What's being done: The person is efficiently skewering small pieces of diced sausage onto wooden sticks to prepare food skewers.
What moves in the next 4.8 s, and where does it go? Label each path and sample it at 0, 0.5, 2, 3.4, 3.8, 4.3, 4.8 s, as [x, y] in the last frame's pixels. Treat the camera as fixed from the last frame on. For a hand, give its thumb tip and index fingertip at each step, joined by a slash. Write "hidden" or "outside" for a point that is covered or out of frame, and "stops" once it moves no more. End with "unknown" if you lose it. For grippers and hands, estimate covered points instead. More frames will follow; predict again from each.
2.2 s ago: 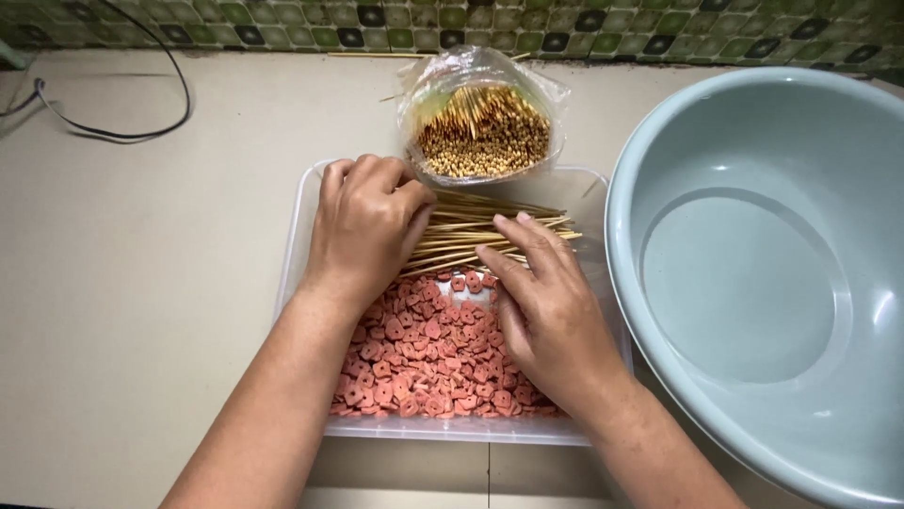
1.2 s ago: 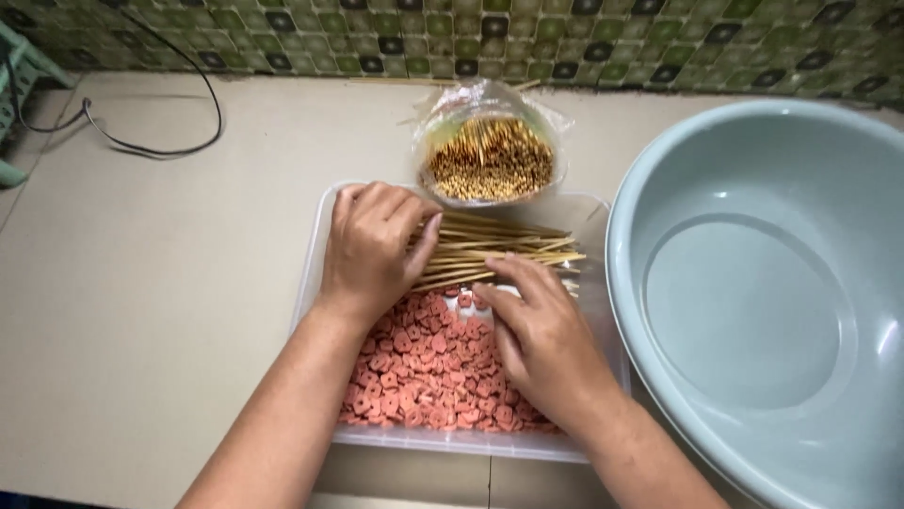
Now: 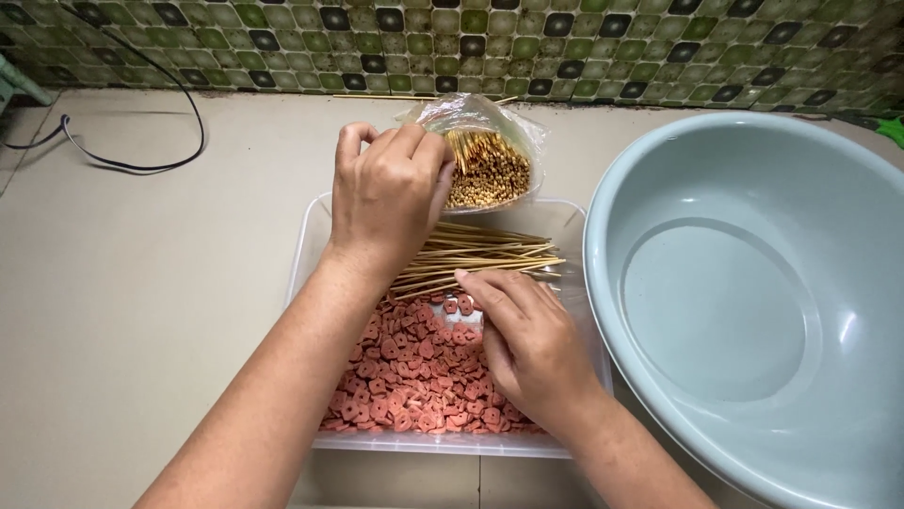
wooden skewer: hidden [471, 175] [478, 327] [449, 304] [448, 306] [456, 283] [447, 287]
left hand: [449, 156]/[443, 158] [470, 197]/[468, 180] [408, 340]/[430, 329] [482, 390]/[483, 368] [474, 397]/[469, 366] [430, 287]/[433, 281] [416, 276]/[430, 255]
right hand: [494, 316]/[463, 271] [488, 325]/[454, 300] [446, 342]/[442, 320] [473, 319]/[456, 295] [471, 322]/[450, 303] [486, 310]/[457, 262] [487, 319]/[450, 284]

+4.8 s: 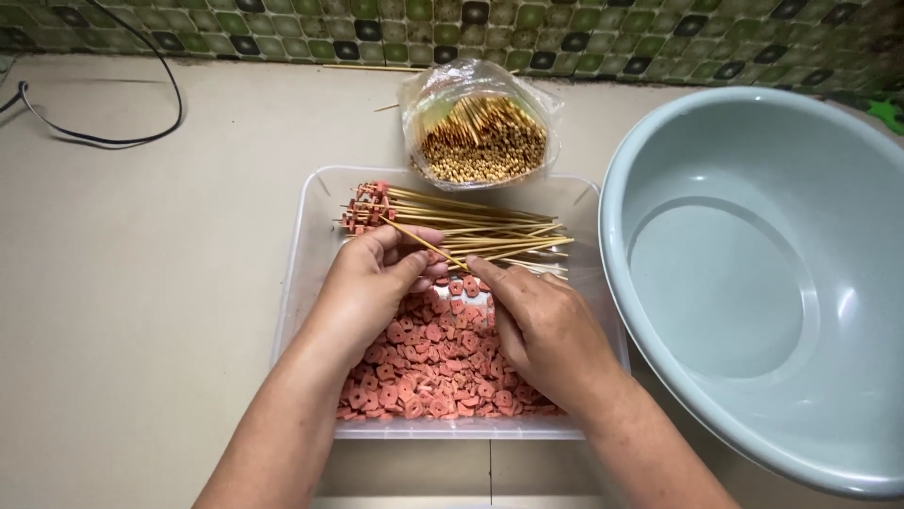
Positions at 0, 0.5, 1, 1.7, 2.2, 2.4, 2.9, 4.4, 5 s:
pink sausage slice: [431, 256] [385, 215] [389, 212] [394, 209] [393, 209] [391, 204] [388, 212] [384, 221] hidden
left hand: [429, 255]/[442, 234] [387, 224]/[378, 191] [388, 221]/[381, 191] [396, 215]/[382, 197] [396, 215]/[386, 200] [380, 204]/[383, 193] [384, 207]/[365, 185] [379, 218]/[385, 201] [369, 206]/[377, 194]
right hand: [506, 299]/[468, 263] [508, 305]/[471, 259] [515, 304]/[478, 266] [519, 306]/[480, 267] [517, 298]/[477, 258] [516, 304]/[477, 250] [516, 306]/[475, 249] [529, 304]/[487, 249] [535, 308]/[486, 258]

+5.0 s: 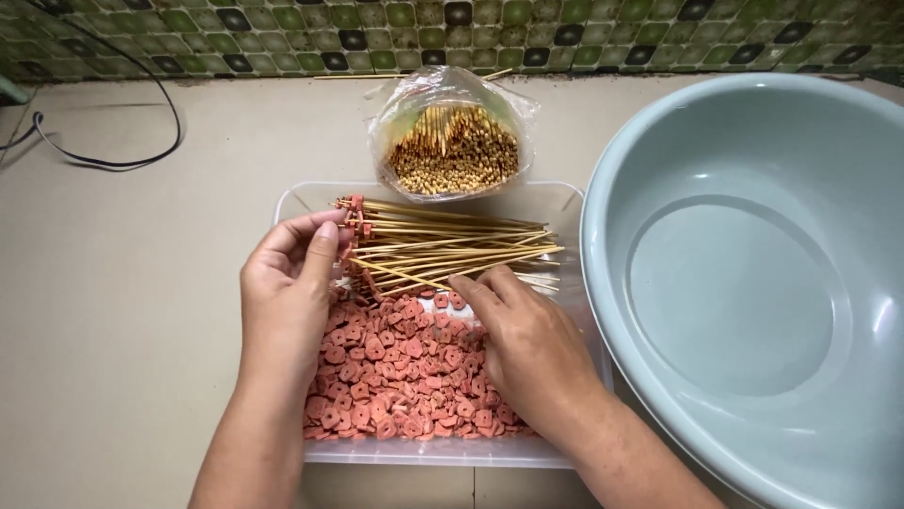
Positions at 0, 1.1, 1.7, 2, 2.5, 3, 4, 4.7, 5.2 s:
wooden skewer: hidden hidden hidden hidden [444, 217] [413, 292] [431, 325] [451, 284] [443, 289]
left hand: [331, 230]/[341, 216] [435, 239]/[414, 229] [450, 156]/[440, 127] [467, 148]/[446, 154] [453, 328]/[466, 316] [343, 369]/[345, 382] [326, 344]/[335, 357] [471, 421]/[469, 346] [461, 402]/[446, 375]
right hand: [515, 330]/[459, 278] [486, 304]/[468, 253] [488, 307]/[463, 262] [489, 311]/[459, 265] [496, 292]/[471, 254] [496, 294]/[470, 251] [445, 327]/[439, 315] [488, 314]/[461, 278] [481, 313]/[458, 286]

